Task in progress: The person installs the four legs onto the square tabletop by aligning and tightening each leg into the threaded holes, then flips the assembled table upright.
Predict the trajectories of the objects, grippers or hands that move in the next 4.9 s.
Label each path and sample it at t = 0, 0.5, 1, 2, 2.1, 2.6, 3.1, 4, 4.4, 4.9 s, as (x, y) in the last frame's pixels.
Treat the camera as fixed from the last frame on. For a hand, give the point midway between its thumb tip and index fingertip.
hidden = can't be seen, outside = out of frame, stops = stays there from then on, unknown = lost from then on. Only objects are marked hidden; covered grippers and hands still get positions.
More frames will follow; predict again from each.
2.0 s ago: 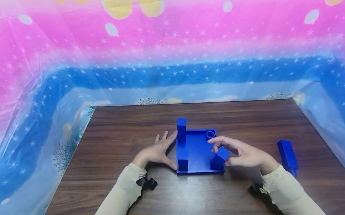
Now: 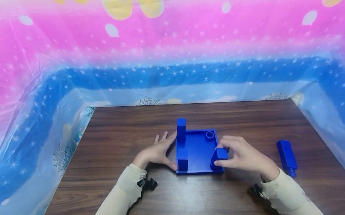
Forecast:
blue square table leg: (287, 157) (287, 157) (287, 157) (287, 157) (287, 157) (287, 157) (286, 158) (278, 152) (267, 144) (259, 136)
right hand: (212, 156) (211, 156) (210, 149) (247, 132) (250, 131) (264, 136) (267, 142) (260, 140) (251, 134) (245, 126)

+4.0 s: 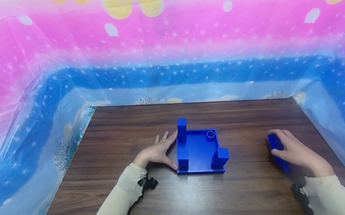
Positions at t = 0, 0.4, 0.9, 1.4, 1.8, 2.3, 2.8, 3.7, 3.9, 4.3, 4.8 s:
blue square table leg: (279, 152) (267, 145) (260, 136) (246, 126) (234, 121) (220, 118) (213, 123) stops
right hand: (260, 139) (252, 133) (246, 125) (235, 117) (224, 113) (213, 111) (206, 116) (206, 120) (206, 120) (209, 119) (209, 119)

